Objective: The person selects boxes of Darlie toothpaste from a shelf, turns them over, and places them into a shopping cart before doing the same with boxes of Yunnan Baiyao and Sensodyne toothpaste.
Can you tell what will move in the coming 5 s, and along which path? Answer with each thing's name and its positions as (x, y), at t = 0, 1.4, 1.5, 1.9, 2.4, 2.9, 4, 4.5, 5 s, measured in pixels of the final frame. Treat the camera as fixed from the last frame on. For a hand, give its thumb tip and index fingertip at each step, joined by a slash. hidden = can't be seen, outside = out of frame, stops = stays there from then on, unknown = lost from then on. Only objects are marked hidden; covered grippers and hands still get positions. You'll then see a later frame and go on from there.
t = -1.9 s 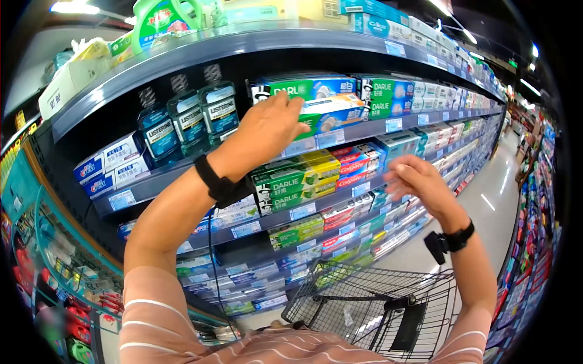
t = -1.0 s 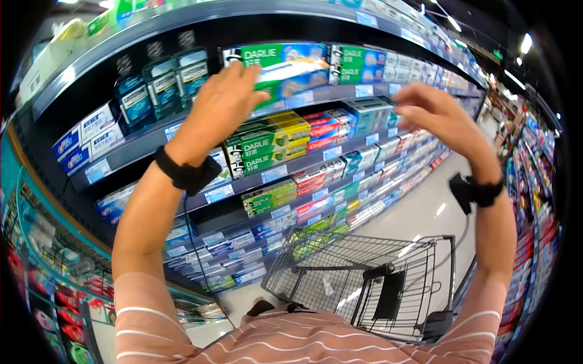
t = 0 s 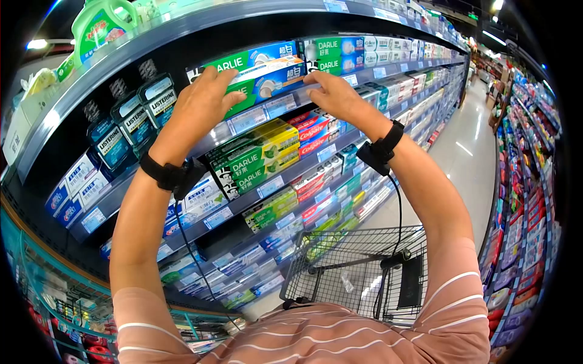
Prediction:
left hand: (239, 95)/(234, 74) (245, 86)/(240, 70) (244, 86)/(240, 71) (244, 88)/(240, 72) (241, 79)/(236, 63) (233, 70)/(214, 57) (235, 65)/(224, 58) (232, 67)/(223, 57) (279, 183)/(274, 161)
right hand: (309, 91)/(306, 81) (319, 94)/(316, 84) (317, 95)/(314, 85) (316, 100)/(314, 90) (317, 105)/(315, 96) (313, 112)/(311, 102) (318, 119)/(315, 109) (319, 121)/(315, 111) (314, 54)/(310, 50)

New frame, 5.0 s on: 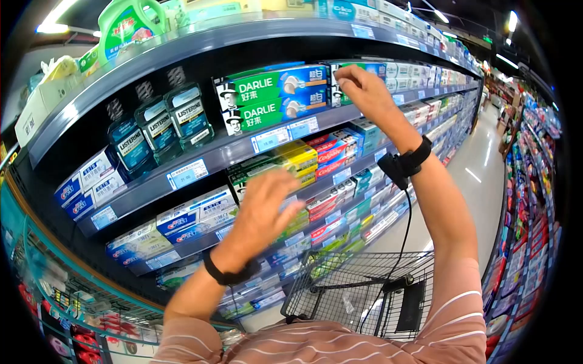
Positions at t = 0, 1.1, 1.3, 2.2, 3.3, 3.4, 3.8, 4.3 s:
left hand: (299, 205)/(297, 183) (277, 250)/(278, 235) (276, 248)/(278, 234) (279, 249)/(280, 236) (284, 254)/(283, 243) (284, 255)/(284, 245) (287, 257)/(287, 248) (244, 124)/(221, 95)
right hand: (342, 81)/(337, 76) (249, 72)/(254, 64) (243, 75)/(247, 67) (259, 67)/(247, 68) (239, 62)/(260, 61) (239, 60)/(264, 62) (237, 69)/(254, 74) (301, 65)/(305, 53)

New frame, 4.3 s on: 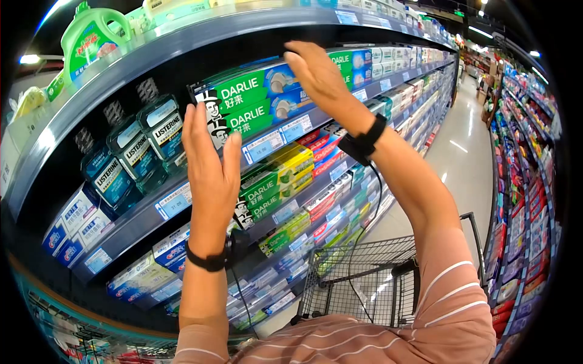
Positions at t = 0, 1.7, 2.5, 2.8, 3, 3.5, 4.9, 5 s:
left hand: (235, 136)/(203, 105) (255, 156)/(215, 124) (223, 305)/(206, 296) (210, 294)/(190, 280) (213, 293)/(192, 272) (215, 292)/(197, 268) (250, 304)/(235, 288) (251, 304)/(235, 287)
right hand: (291, 59)/(292, 45) (343, 155)/(335, 141) (366, 273)/(356, 269) (366, 289)/(357, 283) (373, 304)/(364, 297) (369, 335)/(361, 330) (327, 321)/(330, 315) (327, 322)/(330, 316)

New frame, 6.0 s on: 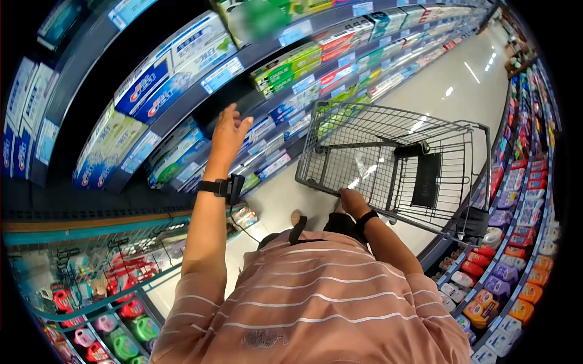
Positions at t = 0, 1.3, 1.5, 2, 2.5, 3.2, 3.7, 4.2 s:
metal wire shopping cart: (387, 164) (415, 158) (418, 163) (431, 156) (457, 144) (479, 121) (488, 102) (494, 87)
left hand: (251, 121)/(234, 105) (264, 91)/(248, 76) (258, 90)/(237, 72) (343, 172)/(346, 151) (380, 162)/(376, 159) (423, 125)/(416, 125) (445, 97)/(440, 98) (460, 82)/(457, 84)
right hand: (341, 198)/(339, 193) (361, 188)/(358, 188) (381, 194)/(385, 191) (407, 202)/(416, 203) (435, 186)/(441, 187) (475, 154)/(478, 157) (486, 128)/(489, 133) (494, 110)/(496, 114)

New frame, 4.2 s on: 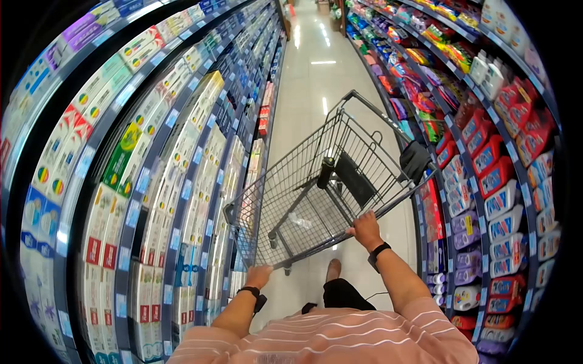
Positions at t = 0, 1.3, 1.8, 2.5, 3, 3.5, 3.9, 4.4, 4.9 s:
metal wire shopping cart: (321, 189) (320, 85) (314, 67) (303, 54) (295, 52) stops
left hand: (268, 269)/(269, 270) (302, 116)/(298, 118) (301, 89)/(299, 93) (301, 68)/(299, 71) (300, 64)/(299, 66) (294, 60)/(295, 63) (268, 49)/(266, 53) (243, 42)/(237, 43) (244, 50)/(238, 53)
right hand: (347, 233)/(356, 226) (344, 87)/(348, 85) (333, 66)/(335, 64) (320, 50)/(321, 49) (313, 45)/(313, 43) (310, 44)/(310, 42) (308, 42)/(308, 42) (289, 39)/(289, 40) (281, 42)/(281, 43)

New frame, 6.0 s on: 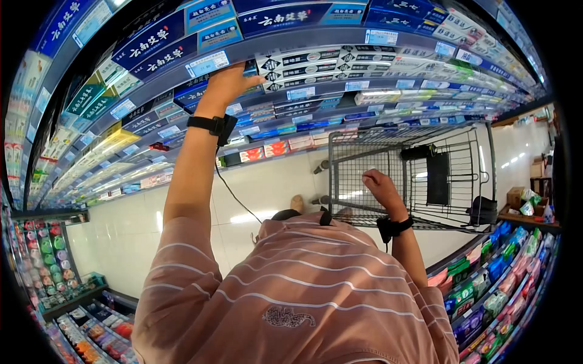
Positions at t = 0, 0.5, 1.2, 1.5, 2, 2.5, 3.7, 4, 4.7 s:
white and black patterned toothpaste box: (297, 59) (297, 59) (297, 59) (301, 59) (299, 58) (307, 70) (328, 134) stops
left hand: (263, 81)/(248, 50) (260, 84)/(250, 54) (260, 83)/(251, 54) (274, 73)/(257, 47) (277, 72)/(262, 52) (283, 88)/(270, 67) (280, 111)/(298, 115) (273, 111)/(294, 118) (277, 109)/(298, 120)
right hand: (365, 179)/(366, 177) (358, 177)/(358, 175) (359, 179)/(360, 177) (362, 179)/(362, 177) (357, 178)/(355, 176) (352, 153)/(346, 152) (374, 132)/(355, 133) stops

